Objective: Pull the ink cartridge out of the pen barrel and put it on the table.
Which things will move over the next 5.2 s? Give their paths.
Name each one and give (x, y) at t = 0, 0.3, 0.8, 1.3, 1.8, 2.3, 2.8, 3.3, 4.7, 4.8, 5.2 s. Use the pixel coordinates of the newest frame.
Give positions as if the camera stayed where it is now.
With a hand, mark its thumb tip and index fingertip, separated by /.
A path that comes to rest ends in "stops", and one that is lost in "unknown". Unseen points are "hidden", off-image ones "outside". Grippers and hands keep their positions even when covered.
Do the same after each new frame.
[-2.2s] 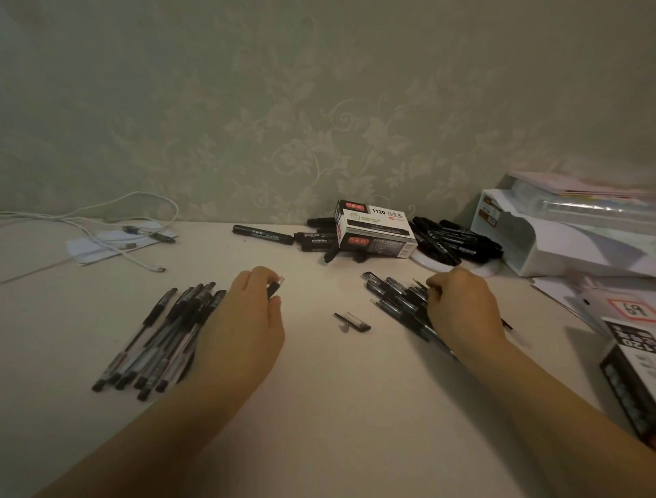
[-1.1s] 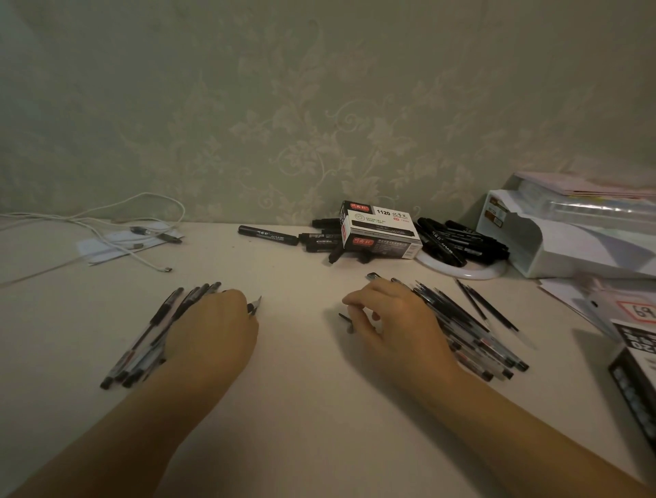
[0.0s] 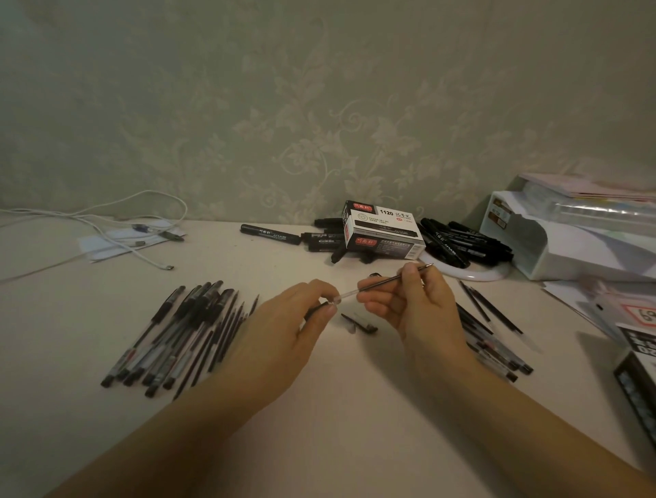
clear gel pen barrel with black grip: (316, 309) (315, 309) (312, 307) (314, 317) (319, 316) (322, 317) (323, 316) (305, 302) (315, 314) (311, 312) (191, 278)
clear pen cap with black clip: (360, 323) (360, 323) (360, 323) (360, 323) (360, 323) (360, 323) (360, 323) (360, 323) (348, 314) (342, 311) (196, 267)
small metal pen tip cone: (352, 330) (352, 330) (354, 316) (356, 302) (342, 311) (344, 312) (345, 311) (329, 293) hidden hidden hidden
thin black ink refill: (384, 281) (385, 282) (335, 293) (341, 305) hidden hidden hidden hidden hidden hidden hidden
left hand: (335, 305)/(343, 299) (334, 304)/(342, 300) (330, 304)/(338, 286) (335, 310)/(346, 303) (337, 316)/(343, 315) (339, 318)/(346, 311) (341, 316)/(346, 310) (317, 299)/(323, 294) (332, 309)/(338, 307) (329, 308)/(334, 305) (191, 272)/(189, 272)
right hand: (408, 263)/(390, 269) (410, 263)/(395, 271) (334, 319)/(342, 304) (357, 292)/(354, 288) (344, 311)/(340, 310) (346, 305)/(344, 320) (345, 305)/(346, 324) (348, 318)/(357, 301) (343, 318)/(339, 309) (339, 314)/(335, 298) (346, 307)/(343, 285)

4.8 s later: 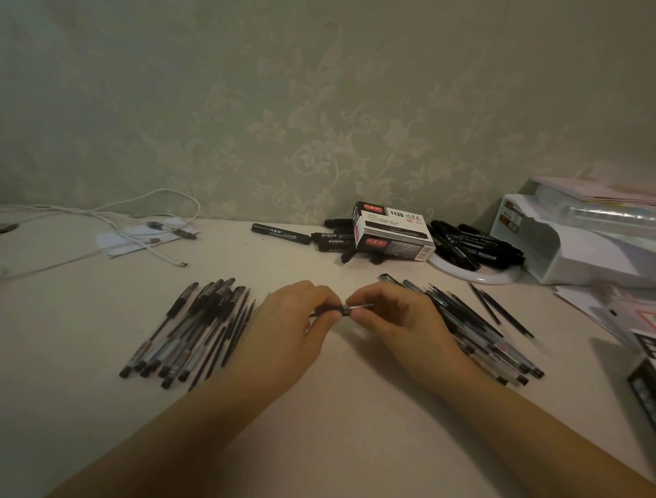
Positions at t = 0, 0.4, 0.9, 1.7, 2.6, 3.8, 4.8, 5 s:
clear gel pen barrel with black grip: (323, 310) (206, 274) (204, 281) hidden hidden hidden hidden hidden
clear pen cap with black clip: (357, 308) (215, 264) (205, 277) hidden hidden hidden hidden hidden
clear gel pen barrel with black grip: hidden hidden hidden (402, 310) (331, 325) (324, 313) (331, 317) (331, 317)
clear pen cap with black clip: hidden hidden hidden (397, 306) (346, 315) (348, 318) (352, 327) (352, 327)
small metal pen tip cone: hidden hidden hidden hidden hidden (338, 305) (350, 311) (351, 313)
left hand: (341, 306)/(346, 304) (206, 269)/(204, 268) (205, 276)/(198, 280) (335, 321)/(341, 324) (346, 321)/(351, 321) (335, 315)/(327, 316) (346, 311)/(347, 322) (344, 312)/(348, 320)
right hand: (351, 313)/(347, 297) (357, 306)/(355, 284) (362, 308)/(357, 294) (403, 302)/(407, 286) (346, 314)/(345, 317) (356, 320)/(357, 318) (354, 300)/(348, 310) (349, 315)/(345, 305)

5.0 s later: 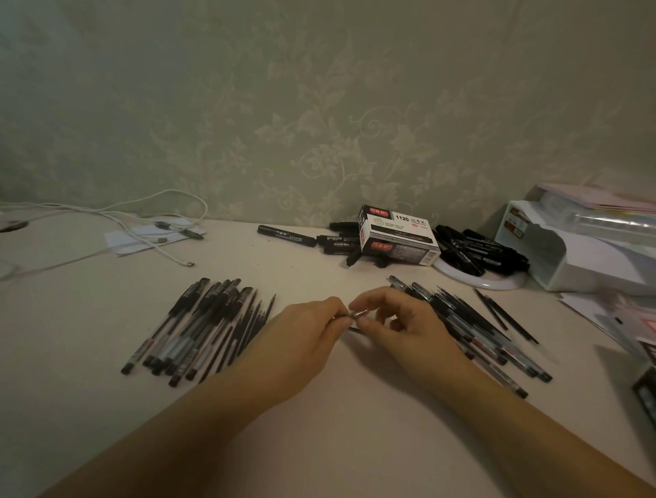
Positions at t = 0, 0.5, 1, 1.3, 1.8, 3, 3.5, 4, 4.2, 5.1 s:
clear gel pen barrel with black grip: (336, 319) (335, 316) (333, 315) (330, 307) (330, 301) (271, 298) (271, 306) (325, 307) (325, 312) (328, 315)
small metal pen tip cone: (357, 315) (356, 313) (381, 296) (382, 294) (353, 338) stops
thin black ink cartridge: hidden hidden (361, 304) (356, 297) (351, 287) (431, 294) hidden hidden hidden hidden
thin black ink refill: hidden hidden hidden hidden hidden hidden (280, 308) (379, 297) (413, 281) (368, 289)
left hand: (350, 315)/(353, 322) (351, 316)/(353, 319) (345, 311)/(352, 309) (338, 303)/(345, 301) (336, 299)/(346, 292) (277, 298)/(265, 300) (269, 305)/(259, 319) (356, 310)/(349, 309) (344, 303)/(352, 305) (348, 306)/(354, 307)
right hand: (354, 317)/(350, 308) (357, 307)/(353, 304) (378, 295)/(377, 293) (379, 298)/(378, 299) (352, 315)/(349, 306) (440, 292)/(437, 297) (368, 306)/(361, 302) (377, 287)/(369, 297) (435, 266)/(418, 269) (360, 295)/(352, 300)

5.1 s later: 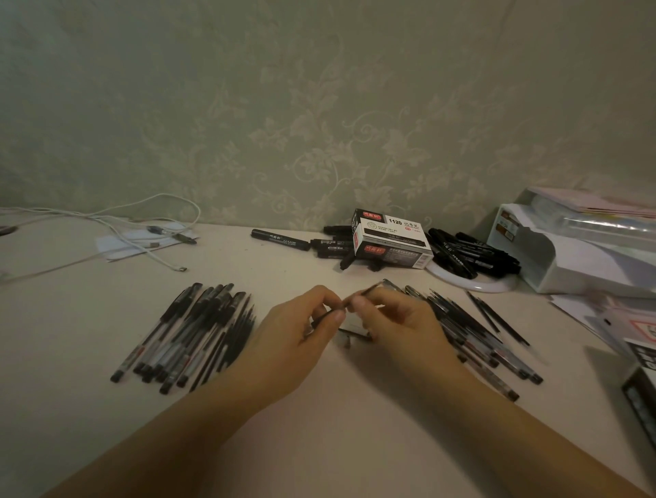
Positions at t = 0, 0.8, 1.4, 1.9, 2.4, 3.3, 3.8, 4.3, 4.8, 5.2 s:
clear gel pen barrel with black grip: (321, 319) (318, 328) (320, 325) (329, 323) (327, 319) (310, 307) (314, 320) (325, 326) (332, 319) (206, 273)
clear pen cap with black clip: (356, 334) (356, 334) (356, 334) (356, 334) (356, 334) (356, 334) (344, 321) (354, 326) (349, 318) (213, 263)
small metal pen tip cone: (346, 343) (353, 314) (346, 319) (354, 318) (347, 316) (335, 299) hidden hidden hidden hidden
thin black ink refill: (361, 294) (343, 317) hidden hidden hidden hidden hidden hidden hidden hidden
left hand: (341, 310)/(347, 311) (341, 318)/(352, 317) (340, 316)/(344, 322) (345, 323)/(350, 317) (345, 319)/(349, 312) (320, 301)/(327, 294) (327, 313)/(340, 309) (339, 319)/(349, 320) (340, 310)/(348, 310) (206, 267)/(202, 266)
right hand: (353, 299)/(345, 304) (353, 308)/(349, 302) (346, 322)/(341, 313) (357, 303)/(356, 331) (348, 313)/(345, 320) (345, 330)/(350, 316) (355, 320)/(349, 317) (345, 331)/(343, 318) (344, 325)/(344, 313) (355, 307)/(357, 286)

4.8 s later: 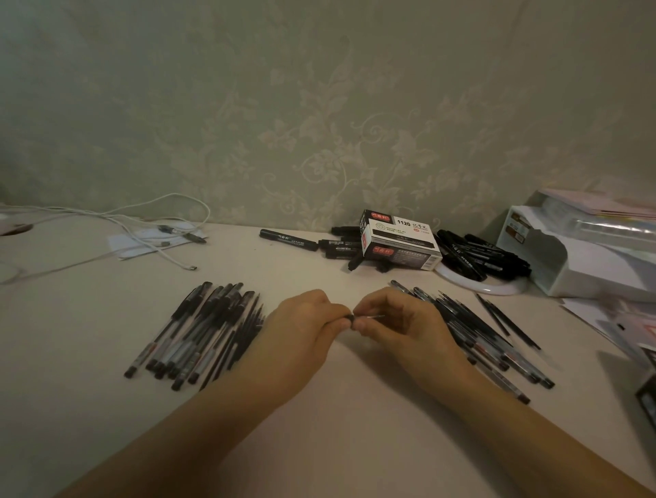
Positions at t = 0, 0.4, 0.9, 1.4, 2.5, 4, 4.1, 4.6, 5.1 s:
clear gel pen barrel with black grip: (341, 319) (218, 272) (217, 285) hidden hidden hidden hidden hidden hidden
clear pen cap with black clip: (364, 318) (228, 263) (221, 281) hidden hidden hidden hidden hidden hidden
clear gel pen barrel with black grip: hidden hidden hidden (414, 314) (357, 316) (334, 331) stops
clear pen cap with black clip: hidden hidden hidden (398, 301) (373, 295) (357, 315) (358, 315) (359, 317) (380, 311)
left hand: (350, 311)/(358, 311) (217, 266)/(214, 265) (216, 278)/(207, 281) (337, 310)/(337, 313) (358, 322)/(367, 312) (357, 325)/(346, 340) (359, 326)/(346, 341) (362, 325)/(353, 340) (355, 326)/(338, 333)
right hand: (353, 326)/(354, 313) (364, 308)/(366, 286) (373, 311)/(368, 302) (409, 307)/(413, 294) (355, 311)/(360, 293) (352, 313)/(354, 330) (352, 312)/(355, 329) (354, 311)/(358, 328) (375, 314)/(376, 311)

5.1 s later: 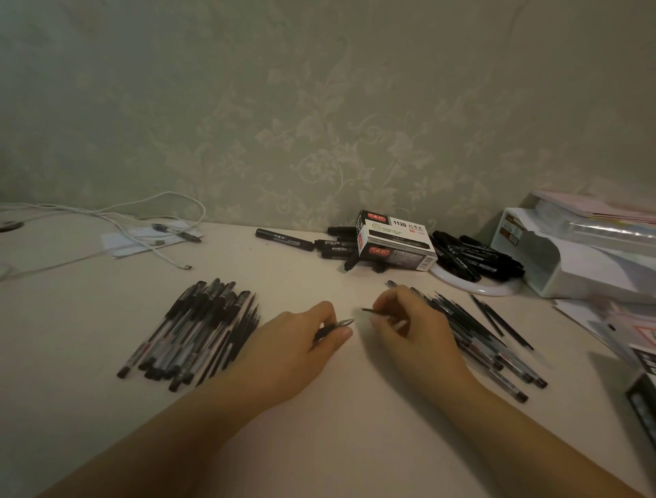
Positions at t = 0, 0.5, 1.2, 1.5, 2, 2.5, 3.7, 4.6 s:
clear gel pen barrel with black grip: (325, 332) (331, 329) (338, 324) (341, 325) (342, 325) (341, 321) (334, 322) (321, 320)
clear pen cap with black clip: (375, 311) (395, 322) hidden hidden hidden hidden hidden hidden
small metal pen tip cone: (347, 321) (352, 320) (361, 319) (365, 318) (366, 317) (351, 318) (355, 323) (349, 334)
left hand: (350, 326)/(333, 333) (351, 330)/(339, 326) (356, 328)/(350, 338) (354, 329)/(342, 329) (362, 329)/(346, 324) (348, 316)/(351, 337) (347, 323)/(345, 336) (333, 311)/(347, 308)
right hand: (370, 314)/(372, 312) (358, 307)/(356, 312) (350, 316)/(350, 338) (352, 314)/(349, 326) (357, 313)/(349, 323) (353, 321)/(349, 319) (350, 330)/(343, 320) (351, 335)/(340, 333)

